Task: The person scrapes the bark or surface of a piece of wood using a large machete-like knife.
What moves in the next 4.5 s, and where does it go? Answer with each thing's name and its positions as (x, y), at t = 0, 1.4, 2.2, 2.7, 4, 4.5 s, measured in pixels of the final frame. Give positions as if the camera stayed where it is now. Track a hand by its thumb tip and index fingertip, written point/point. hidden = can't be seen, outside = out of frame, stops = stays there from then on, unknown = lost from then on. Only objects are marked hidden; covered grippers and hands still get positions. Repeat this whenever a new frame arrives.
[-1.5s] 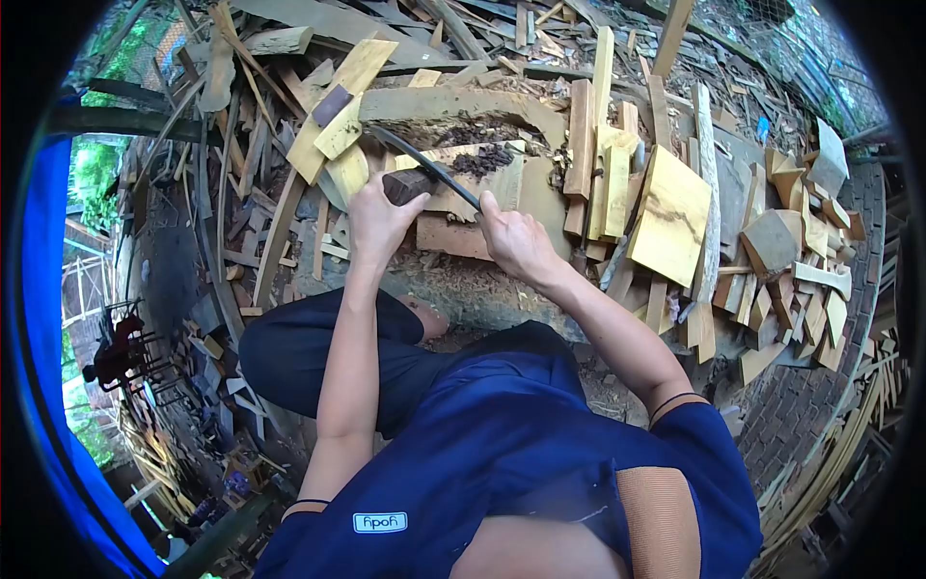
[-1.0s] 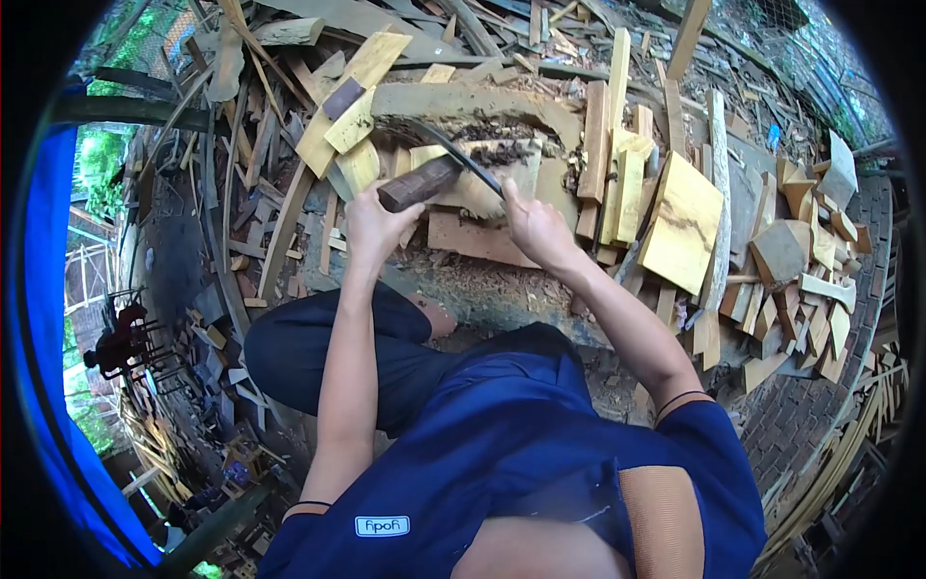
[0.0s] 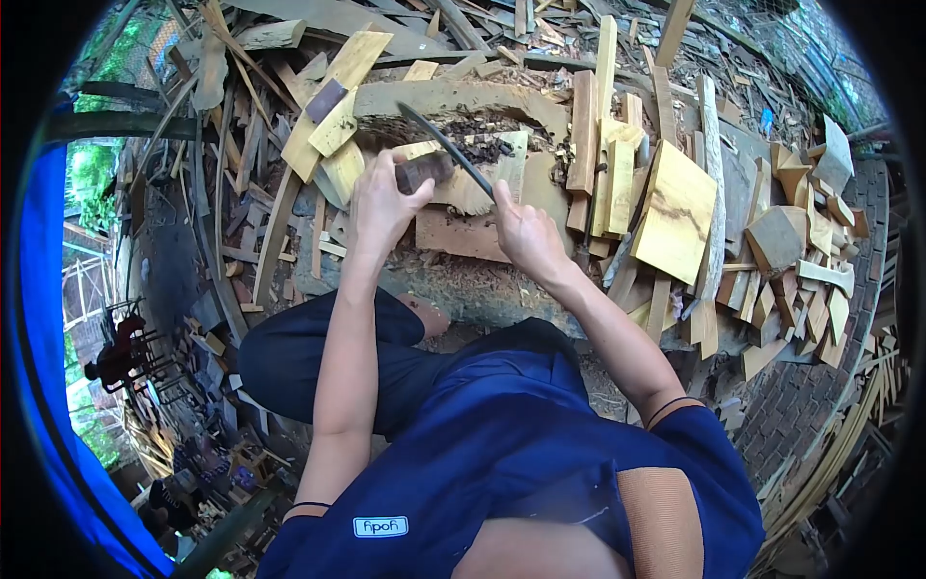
dark brown wood block: (422, 171) (424, 168) (423, 169) (422, 169) (408, 171) (395, 169)
curved machete knife: (454, 152) (453, 150) (463, 155) (438, 147) (453, 156) (426, 150)
right hand: (505, 214)/(500, 188) (506, 206)/(502, 179) (506, 206)/(502, 184) (487, 204)/(488, 183) (506, 212)/(498, 182) (490, 205)/(482, 183)

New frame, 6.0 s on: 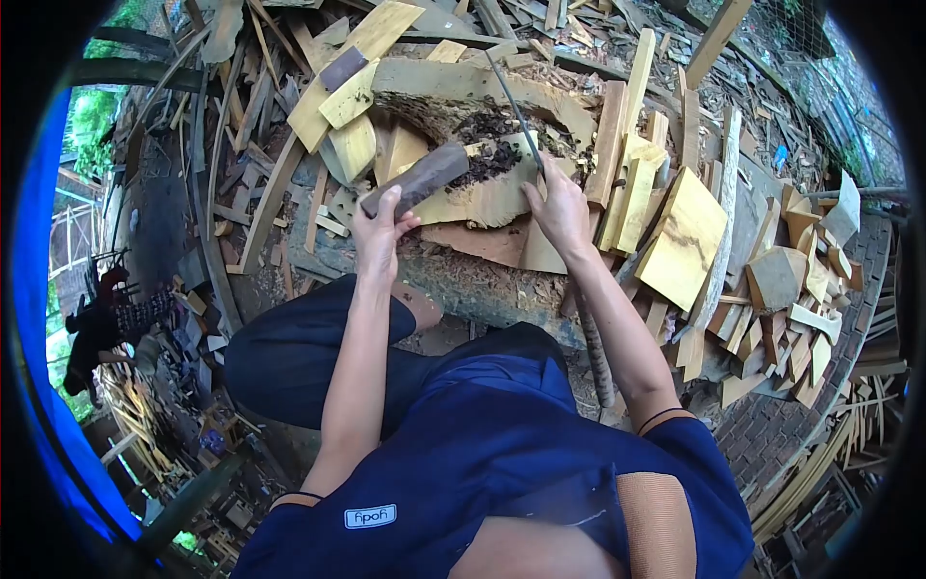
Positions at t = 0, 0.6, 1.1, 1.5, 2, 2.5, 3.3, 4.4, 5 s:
dark brown wood block: (417, 178) (446, 172) (452, 172) (456, 172) (441, 175) (439, 175) (432, 174) (442, 174) (440, 177)
curved machete knife: (522, 124) (470, 151) (483, 150) (490, 157) (457, 126) (456, 126) (483, 158) (468, 152) (461, 129)
left hand: (389, 187)/(390, 190) (465, 184)/(431, 162) (462, 185)/(430, 158) (463, 186)/(430, 162) (448, 198)/(420, 174) (446, 199)/(419, 165) (428, 204)/(413, 173) (445, 194)/(425, 175) (434, 198)/(415, 169)
right hand: (527, 184)/(540, 152) (518, 216)/(523, 208) (525, 214)/(528, 203) (523, 215)/(526, 203) (506, 218)/(519, 208) (509, 210)/(520, 200) (521, 217)/(524, 204) (514, 221)/(521, 210) (513, 217)/(520, 206)

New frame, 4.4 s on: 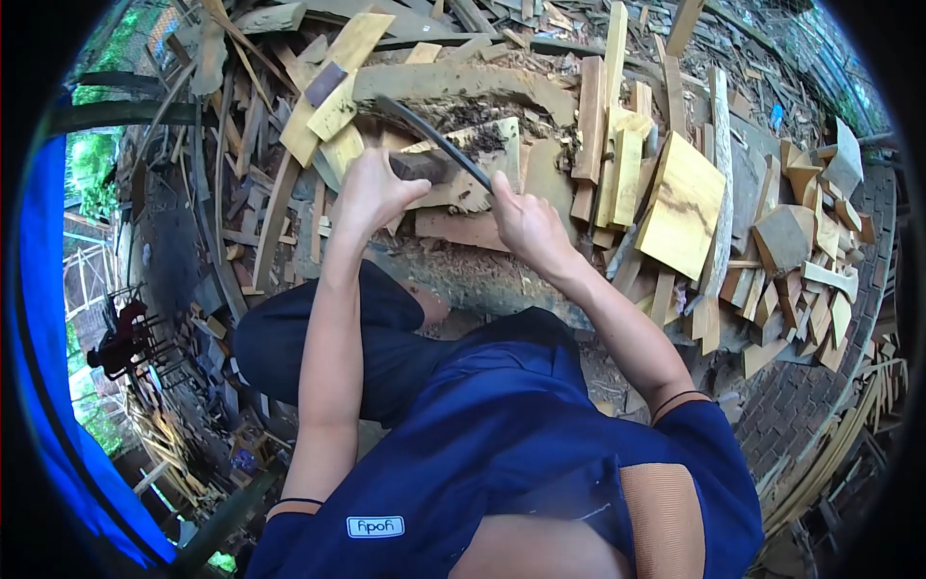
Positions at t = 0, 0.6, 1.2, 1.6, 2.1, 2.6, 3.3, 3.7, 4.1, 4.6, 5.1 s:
dark brown wood block: (420, 168) (418, 171) (415, 173) (420, 169) (410, 170) (412, 172) (408, 165) (404, 167) stops
curved machete knife: (444, 143) (431, 123) (450, 157) (440, 133) (449, 157) (444, 134) (453, 152) (459, 156) (456, 156) (457, 158) (446, 154)
left hand: (423, 185)/(405, 171) (414, 191)/(395, 167) (411, 193)/(390, 174) (418, 188)/(401, 173) (411, 193)/(396, 175) (410, 196)/(394, 179) (410, 184)/(394, 177) (404, 186)/(386, 181) (408, 191)/(388, 178) (406, 194)/(374, 171) (413, 175)/(382, 163)

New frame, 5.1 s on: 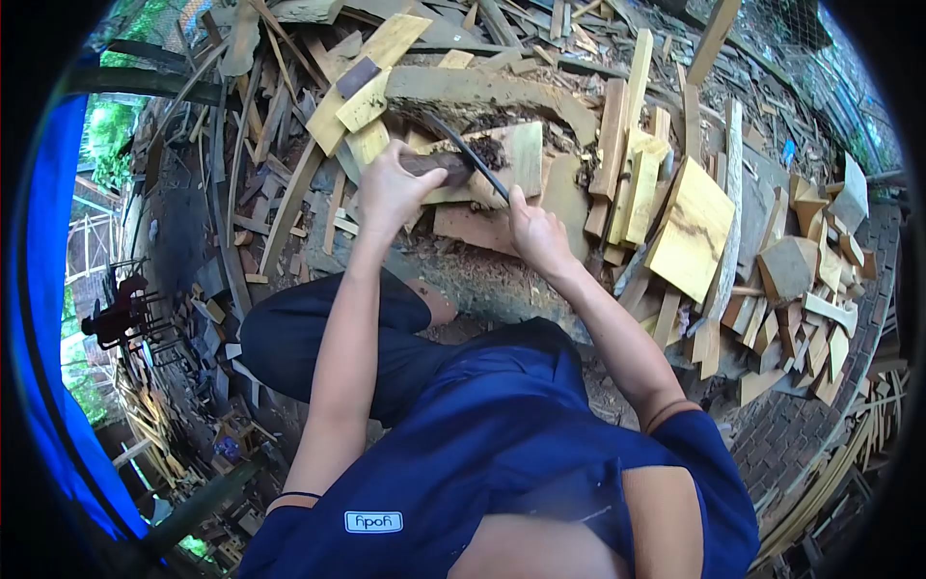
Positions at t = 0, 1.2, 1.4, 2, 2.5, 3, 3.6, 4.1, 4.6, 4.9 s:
dark brown wood block: (435, 168) (435, 165) (434, 164) (437, 159) (434, 157) (430, 158) (431, 150) (434, 146) (446, 155) (434, 156)
curved machete knife: (473, 156) (470, 131) (477, 162) (476, 158) (480, 158) (481, 153) (475, 145) (461, 141) (452, 92) (469, 159)
left hand: (442, 170)/(412, 156) (437, 173)/(406, 159) (441, 172)/(408, 156) (445, 165)/(412, 151) (440, 166)/(409, 151) (433, 168)/(401, 155) (431, 170)/(403, 147) (439, 166)/(416, 134) (445, 176)/(425, 148) (434, 173)/(411, 146)
right hand: (516, 206)/(516, 187) (515, 203)/(517, 188) (517, 214)/(516, 190) (514, 213)/(519, 202) (523, 208)/(523, 195) (519, 202)/(519, 187) (518, 195)/(519, 185) (511, 191)/(511, 179) (499, 175)/(513, 163) (511, 212)/(514, 199)

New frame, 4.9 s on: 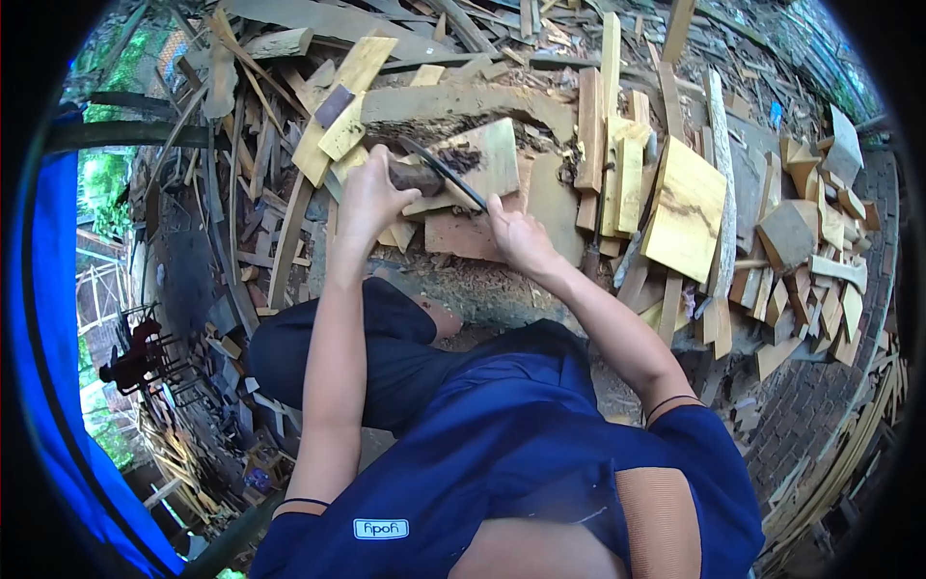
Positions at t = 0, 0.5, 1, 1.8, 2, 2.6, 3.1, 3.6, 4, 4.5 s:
dark brown wood block: (411, 177) (437, 166) (430, 170) (430, 170) (433, 171) (406, 184) (430, 202) (446, 242) (482, 257) (534, 299)
curved machete knife: (449, 174) (454, 139) (469, 161) (462, 162) (458, 150) (470, 164) (469, 160) (465, 177) (468, 197) (491, 235)
left hand: (414, 194)/(388, 171) (434, 186)/(410, 159) (429, 185)/(403, 158) (425, 192)/(403, 161) (426, 191)/(406, 159) (397, 195)/(384, 194) (383, 221)/(407, 217) (421, 249)/(415, 214) (445, 275)/(440, 240) (509, 339)/(512, 274)
right hand: (497, 220)/(498, 207) (502, 197)/(503, 185) (519, 199)/(515, 185) (516, 203)/(513, 190) (518, 207)/(514, 187) (522, 215)/(521, 197) (507, 199)/(513, 180) (514, 192)/(496, 212) (534, 241)/(526, 213) (603, 290)/(595, 221)

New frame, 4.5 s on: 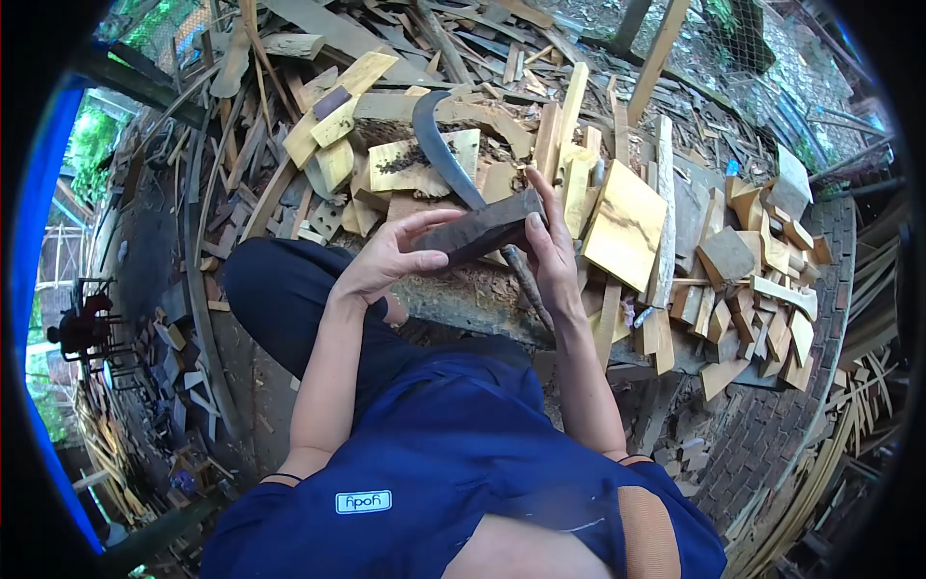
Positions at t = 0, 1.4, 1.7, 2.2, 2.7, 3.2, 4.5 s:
dark brown wood block: (477, 230) (382, 171) (369, 150) (379, 159) (386, 161) stops
curved machete knife: (449, 168) (426, 136) (440, 156) (446, 155) (386, 124) (413, 139) (430, 155)
left hand: (452, 263)/(461, 219) (377, 173)/(363, 152) (370, 147)/(350, 142) (379, 170)/(360, 149) (386, 167)/(360, 145) (390, 168)/(370, 155) (387, 175)/(373, 152)
right hand: (534, 213)/(531, 172) (447, 140)/(416, 178) (471, 186)/(483, 181) (474, 208)/(484, 188) (427, 188)/(427, 166) (445, 198)/(452, 188) (454, 189)/(459, 182)

